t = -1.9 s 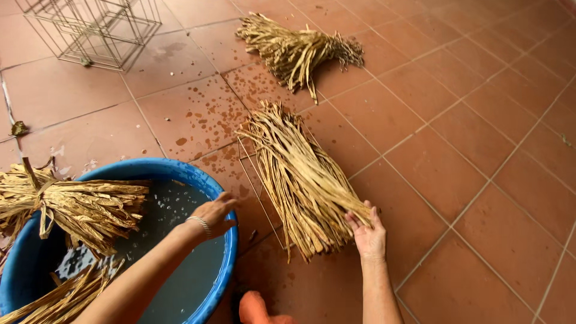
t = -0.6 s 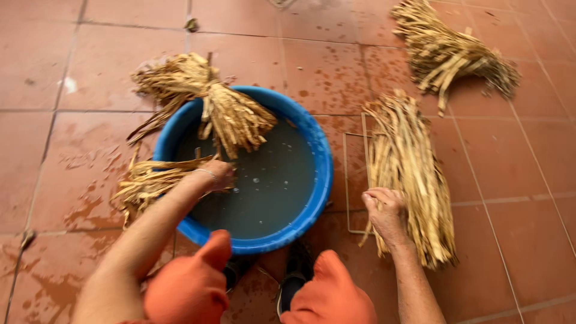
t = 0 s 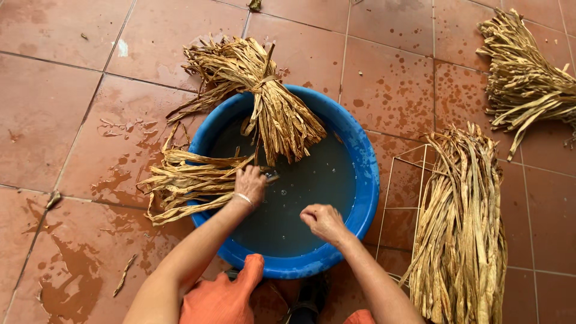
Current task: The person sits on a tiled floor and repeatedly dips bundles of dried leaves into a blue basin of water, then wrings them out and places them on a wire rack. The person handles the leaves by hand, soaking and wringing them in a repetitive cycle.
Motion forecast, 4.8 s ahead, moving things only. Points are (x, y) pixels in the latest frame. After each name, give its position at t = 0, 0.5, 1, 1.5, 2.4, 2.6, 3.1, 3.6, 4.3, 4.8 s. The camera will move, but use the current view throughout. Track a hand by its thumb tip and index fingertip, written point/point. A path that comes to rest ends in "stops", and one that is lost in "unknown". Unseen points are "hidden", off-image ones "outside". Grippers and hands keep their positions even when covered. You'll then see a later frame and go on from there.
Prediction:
bunch of long dried leaf strips: (212, 203) (242, 222) (339, 202) (349, 220) (319, 245) (305, 253) (313, 251) (356, 213) (355, 221) (307, 232)
left hand: (267, 184)/(264, 181) (317, 200)/(319, 208) (321, 214)/(320, 224) (309, 233)/(304, 238) (282, 205)/(264, 217) (296, 192)/(286, 188) (335, 188)/(340, 187) (322, 211)/(320, 219) (281, 219)/(278, 226) (270, 198)/(267, 197)
right hand: (302, 214)/(302, 212) (319, 194)/(310, 193) (370, 177)/(364, 178) (435, 195)/(429, 191) (415, 182)/(404, 181) (367, 182)/(359, 184) (338, 187)/(330, 188) (428, 183)/(420, 183) (476, 215)/(463, 213) (365, 183)/(361, 185)

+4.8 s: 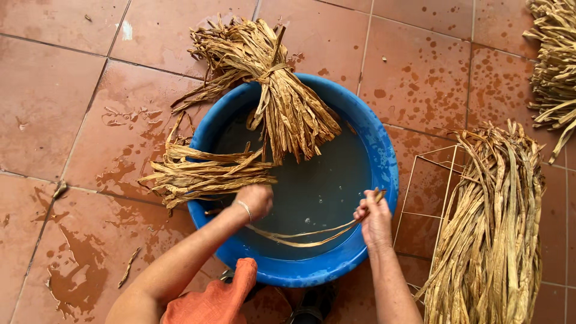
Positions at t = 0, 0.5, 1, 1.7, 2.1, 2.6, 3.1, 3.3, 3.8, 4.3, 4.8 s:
bunch of long dried leaf strips: (306, 239) (296, 261) (294, 249) (344, 221) (353, 225) (356, 237) (313, 261) (311, 256) (339, 236) (330, 229) (299, 250)
left hand: (270, 200)/(267, 199) (246, 175)/(248, 170) (330, 209)/(327, 213) (304, 236)/(301, 237) (278, 242)/(275, 243) (281, 210)/(282, 206) (330, 206)/(327, 211) (335, 217)/(332, 226) (298, 226)/(297, 235) (269, 237)/(269, 234) (279, 182)/(276, 181)
right hand: (371, 191)/(367, 192) (337, 201)/(335, 202) (336, 202)/(324, 197) (448, 210)/(440, 207) (482, 228)/(478, 226) (439, 204)/(443, 207) (344, 206)/(339, 203) (351, 206)/(345, 207) (419, 207)/(412, 210) (408, 202)/(401, 199) (339, 205)/(339, 202)

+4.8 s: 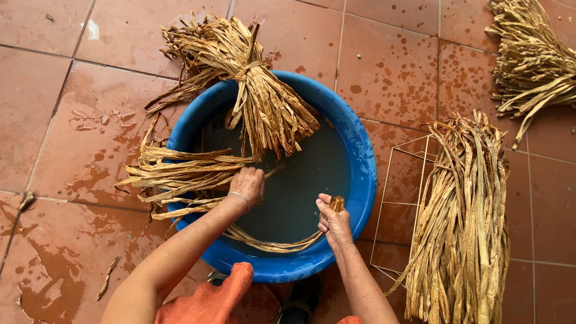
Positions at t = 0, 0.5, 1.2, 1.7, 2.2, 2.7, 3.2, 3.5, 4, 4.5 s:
bunch of long dried leaf strips: (284, 247) (277, 247) (312, 222) (324, 212) (337, 217) (324, 222) (296, 235) (304, 226) (312, 211) (350, 198)
left hand: (260, 181)/(258, 180) (300, 210)/(297, 216) (294, 222)/(293, 229) (270, 230)/(264, 234) (242, 240)/(241, 245) (248, 197)/(248, 192) (327, 194)/(327, 193) (343, 184)/(345, 186) (350, 168)/(340, 174) (324, 201)/(324, 209)
right hand: (320, 200)/(320, 197) (307, 203)/(300, 201) (365, 191)/(356, 193) (428, 198)/(420, 197) (445, 200)/(440, 203) (407, 190)/(395, 190) (339, 191)/(330, 182) (355, 172)/(340, 170) (366, 140)/(356, 144) (419, 156)/(408, 155)

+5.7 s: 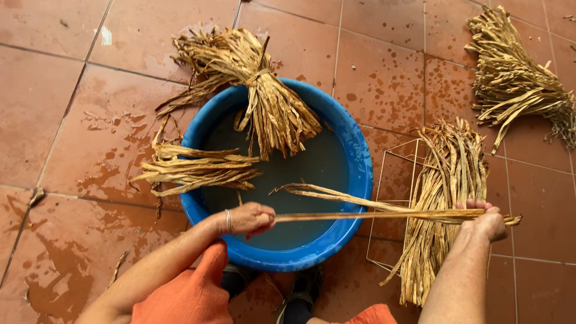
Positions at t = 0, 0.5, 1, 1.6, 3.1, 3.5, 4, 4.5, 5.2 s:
bunch of long dried leaf strips: (378, 212) (329, 204) (337, 209) (310, 222) (316, 217) (337, 213) (319, 234) (309, 226) (317, 208)
left hand: (269, 218)/(268, 229) (243, 236)/(240, 226) (239, 163)/(238, 161) (321, 173)/(323, 177) (242, 230)/(246, 219) (231, 164)/(231, 162) (263, 184)/(260, 183) (310, 185)/(309, 183) (329, 171)/(326, 180)
right hand: (494, 213)/(488, 207) (393, 159)/(383, 162) (395, 165)/(397, 168) (328, 168)/(318, 165) (337, 178)/(335, 178) (399, 166)/(396, 167) (324, 179)/(320, 184) (318, 173)/(317, 170) (340, 150)/(332, 156)

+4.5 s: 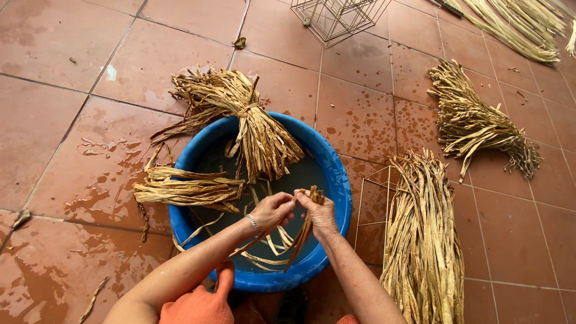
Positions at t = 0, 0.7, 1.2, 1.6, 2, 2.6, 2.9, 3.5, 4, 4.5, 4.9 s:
bunch of long dried leaf strips: (292, 245) (300, 227) (324, 222) (329, 224) (336, 224) (344, 225) (340, 225) (306, 250) (305, 236) (296, 240) (309, 232)
left hand: (292, 205)/(293, 204) (310, 193)/(307, 202) (304, 215)/(301, 221) (296, 227)/(294, 237) (271, 236)/(269, 240) (248, 226)/(230, 251) (241, 215)/(235, 225) (279, 223)/(290, 204) (281, 247)/(300, 232) (298, 206)/(302, 206) (293, 224)/(295, 231)
right hand: (300, 194)/(299, 192) (319, 174)/(313, 179) (363, 175)/(356, 179) (395, 185)/(389, 187) (422, 206)/(421, 204) (425, 201)/(417, 202) (396, 192)/(399, 193) (316, 202)/(311, 202) (319, 193)/(314, 190) (303, 201)/(298, 199) (336, 193)/(332, 195)

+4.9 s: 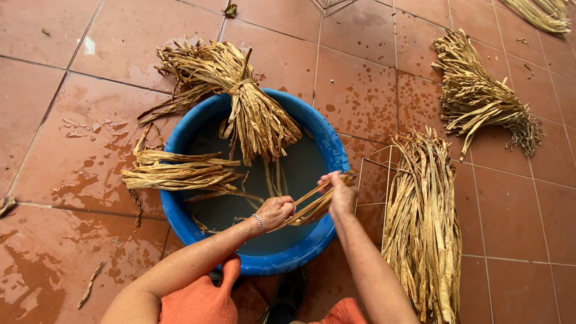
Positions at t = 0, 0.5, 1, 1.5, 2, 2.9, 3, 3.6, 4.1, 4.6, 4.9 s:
bunch of long dried leaf strips: (306, 212) (314, 212) (310, 211) (317, 218) (288, 217) (322, 206) (329, 206) (331, 207) (314, 211) (311, 208) (291, 219)
left hand: (290, 205)/(292, 212) (271, 217)/(269, 225) (239, 207)/(241, 207) (232, 173)/(231, 173) (296, 185)/(298, 188) (284, 214)/(282, 223) (281, 216)/(280, 223) (238, 238)/(238, 227) (223, 177)/(221, 175) (222, 175)/(222, 171) (280, 186)/(282, 182)
right hand: (334, 172)/(330, 175) (373, 178)/(370, 179) (356, 170)/(351, 175) (333, 176)/(335, 176) (302, 173)/(295, 174) (386, 176)/(386, 177) (395, 179)/(395, 180) (410, 178)/(399, 182) (339, 180)/(346, 171) (340, 168)/(337, 170) (303, 177)/(302, 172)

